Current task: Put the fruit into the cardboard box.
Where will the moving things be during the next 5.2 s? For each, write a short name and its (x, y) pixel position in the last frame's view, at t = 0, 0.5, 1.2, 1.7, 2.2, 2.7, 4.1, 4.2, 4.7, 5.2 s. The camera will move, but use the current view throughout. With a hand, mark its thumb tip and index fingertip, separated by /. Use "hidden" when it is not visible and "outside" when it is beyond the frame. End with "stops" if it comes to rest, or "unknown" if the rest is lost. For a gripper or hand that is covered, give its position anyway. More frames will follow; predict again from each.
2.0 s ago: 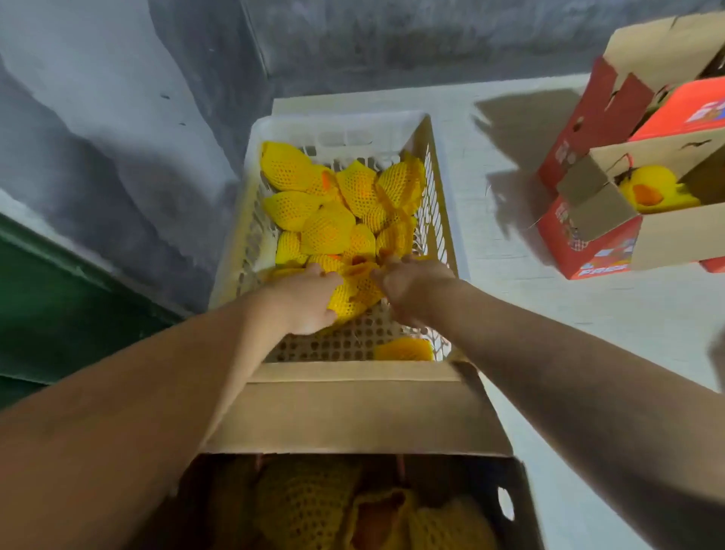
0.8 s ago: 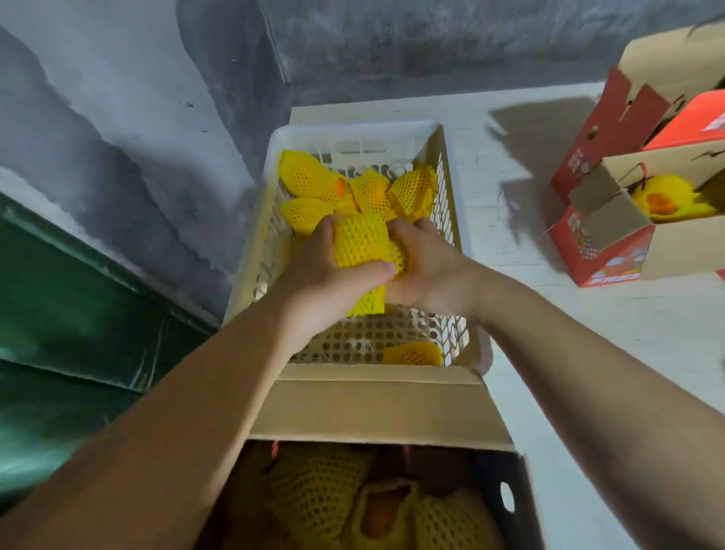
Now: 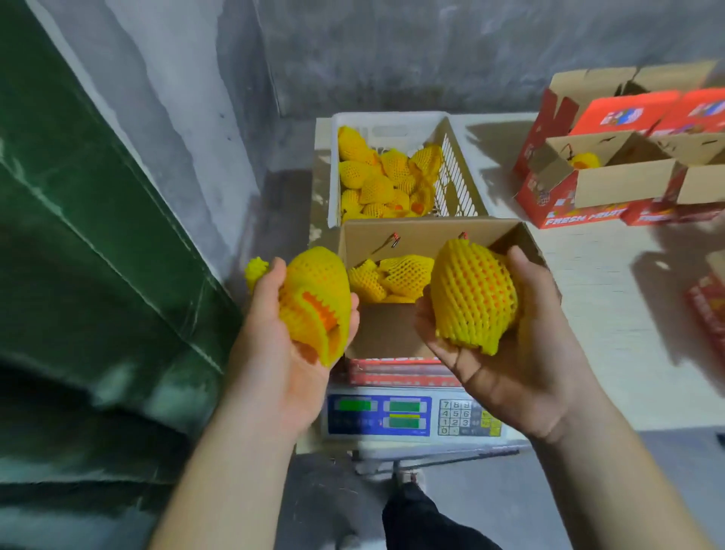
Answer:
fruit in yellow foam net: (314, 304) (270, 355) (279, 360) (341, 350) (463, 232) (427, 284) stops
fruit in yellow foam net: (472, 295) (456, 326) (496, 282) stops
fruit in yellow foam net: (398, 172) (398, 172) (398, 172) (398, 172) (398, 172) (398, 172) (398, 172) (398, 172) (393, 198) (427, 142)
fruit in yellow foam net: (399, 230) (399, 230) (399, 230) (399, 230) (399, 230) (399, 230) (399, 230) (399, 230) (408, 241) (409, 160)
left hand: (286, 257)/(315, 264) (231, 336)/(270, 341) (214, 380)/(237, 378) (319, 403)/(290, 323) (265, 386)/(274, 332) (268, 363)/(281, 342) (373, 224)/(381, 203) (347, 231)/(377, 215) (355, 235)/(362, 222) (413, 190)/(396, 170)
right hand: (505, 247)/(445, 264) (479, 340)/(424, 329) (399, 350)/(412, 300) (298, 469)/(324, 360) (429, 279)/(493, 205) (440, 329)/(444, 285) (419, 241)/(397, 205) (422, 240)/(398, 208) (422, 247)/(407, 228) (411, 174)/(407, 152)

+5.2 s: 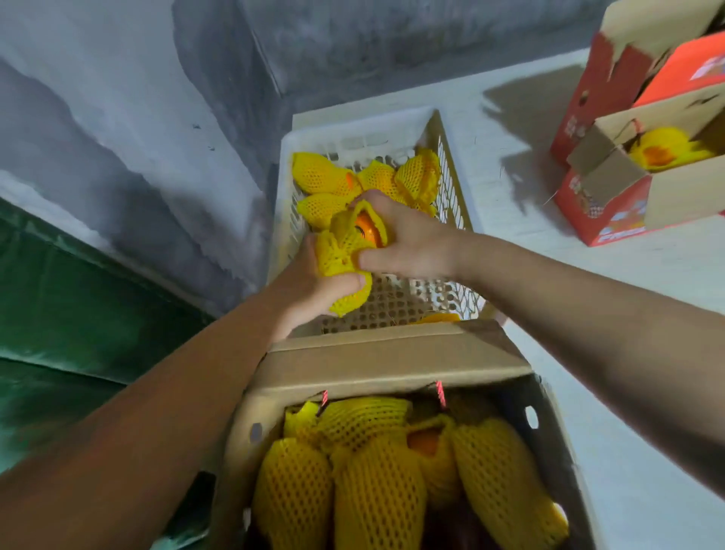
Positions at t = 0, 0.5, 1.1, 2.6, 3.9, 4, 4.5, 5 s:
fruit in yellow foam net: (340, 270) (240, 529) outside outside (284, 475) stops
fruit in yellow foam net: (362, 227) (458, 399) (425, 447) stops
left hand: (370, 277)/(349, 238) (260, 512)/(280, 424) outside outside outside outside outside outside/(168, 499)
right hand: (360, 261)/(354, 220) (406, 507)/(497, 381) unknown

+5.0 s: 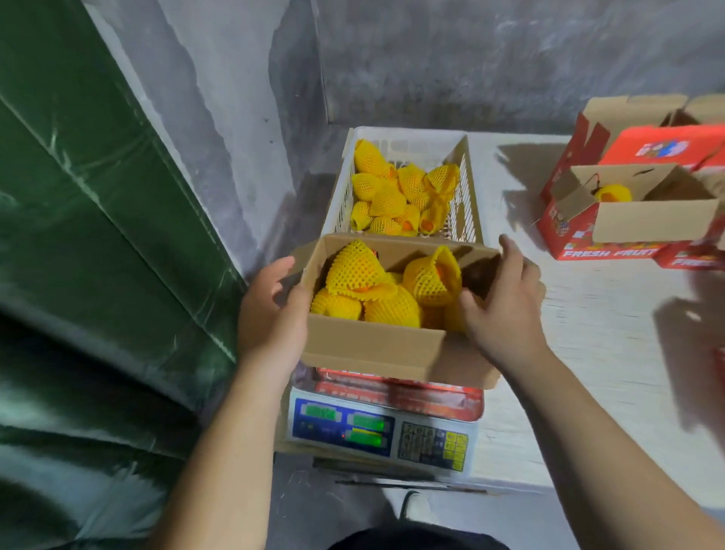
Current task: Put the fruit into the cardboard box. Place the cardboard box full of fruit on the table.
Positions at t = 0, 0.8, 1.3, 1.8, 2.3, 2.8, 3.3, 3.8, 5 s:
fruit in yellow foam net: (432, 278) (432, 278) (418, 288) (410, 280) (420, 266) (430, 293) (430, 293) (430, 293) hidden
left hand: (301, 282)/(292, 253) (313, 288)/(315, 307) (307, 286)/(309, 301) (344, 252)/(356, 234) (396, 234)/(389, 243) (316, 292)/(298, 238) unknown
right hand: (464, 294)/(501, 244) (494, 285)/(486, 295) (429, 277)/(429, 244) (410, 306)/(399, 247) (417, 273)/(414, 237) (484, 321)/(508, 308) unknown

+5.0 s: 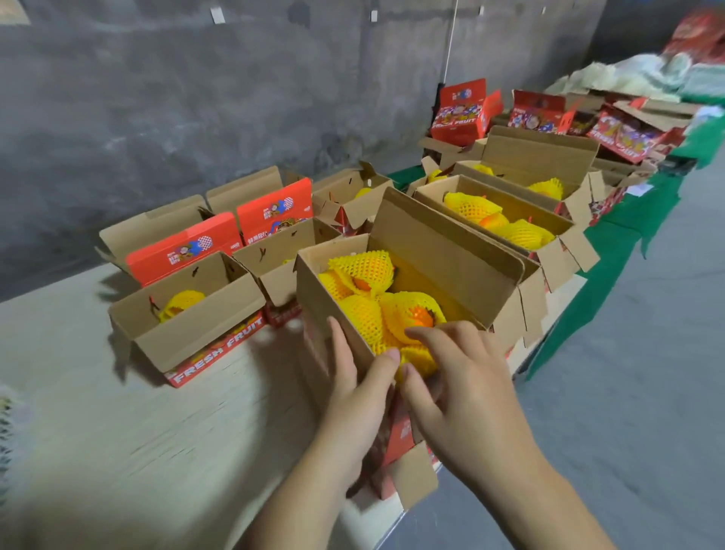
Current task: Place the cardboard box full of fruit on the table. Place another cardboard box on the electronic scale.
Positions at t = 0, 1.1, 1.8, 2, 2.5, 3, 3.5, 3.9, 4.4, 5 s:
red cardboard fruit box: (190, 320) (190, 320) (195, 310) (196, 312) (196, 372) (185, 444) (194, 511) outside outside outside
left hand: (398, 347)/(332, 305) (141, 462)/(150, 441) (153, 347)/(154, 340) (154, 349)/(154, 347) (141, 422)/(140, 428) (107, 541)/(100, 548) outside outside outside outside
right hand: (406, 357)/(402, 332) (152, 412)/(149, 384) (232, 325)/(223, 286) (222, 307)/(230, 298) (231, 383)/(235, 381) (204, 484)/(228, 472) (258, 505)/(259, 444) (293, 518)/(300, 485) (282, 531)/(291, 462) outside

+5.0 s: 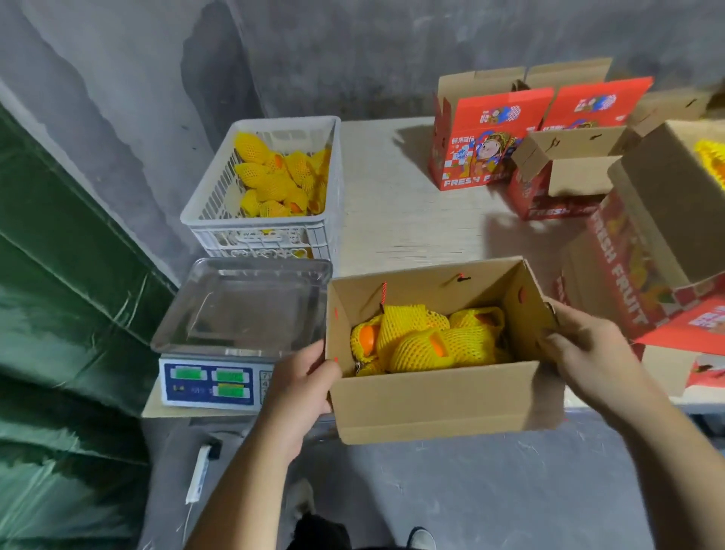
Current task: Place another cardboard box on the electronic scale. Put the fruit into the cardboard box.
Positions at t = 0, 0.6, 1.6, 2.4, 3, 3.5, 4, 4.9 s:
red cardboard fruit box: (442, 349) (190, 261) (203, 273) stops
fruit in yellow foam net: (275, 187) (275, 187) (275, 187) (275, 187) (275, 187) (275, 187) (272, 192) (252, 203)
left hand: (339, 359)/(360, 355) (108, 256)/(122, 258) (91, 391)/(100, 380) (87, 312)/(94, 298) (171, 178)/(183, 171) (242, 197)/(251, 199) (248, 194)/(258, 178) (253, 202)/(253, 181)
right hand: (547, 336)/(521, 298) (252, 236)/(258, 246) (171, 385)/(181, 360) (156, 329)/(148, 303) (253, 185)/(250, 174) (293, 201)/(297, 182) (269, 202)/(269, 176) (303, 257)/(304, 250)

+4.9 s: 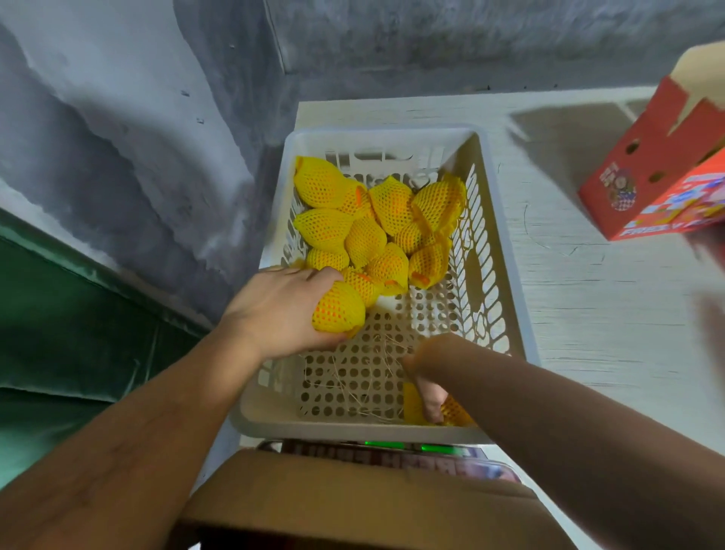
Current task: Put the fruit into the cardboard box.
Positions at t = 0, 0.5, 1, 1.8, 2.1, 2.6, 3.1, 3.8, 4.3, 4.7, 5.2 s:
fruit in yellow foam net: (336, 308) (338, 291) (231, 546) hidden hidden hidden outside outside hidden hidden hidden
fruit in yellow foam net: (439, 405) (445, 335) outside hidden hidden outside outside outside hidden hidden hidden
fruit in yellow foam net: (361, 288) (361, 288) (361, 288) (361, 288) (361, 288) (361, 288) (361, 288) (361, 288) (361, 288) (365, 304) (396, 299)
left hand: (354, 334)/(344, 278) (354, 330)/(338, 264) outside unknown
right hand: (432, 413)/(415, 368) (436, 319)/(412, 322) unknown

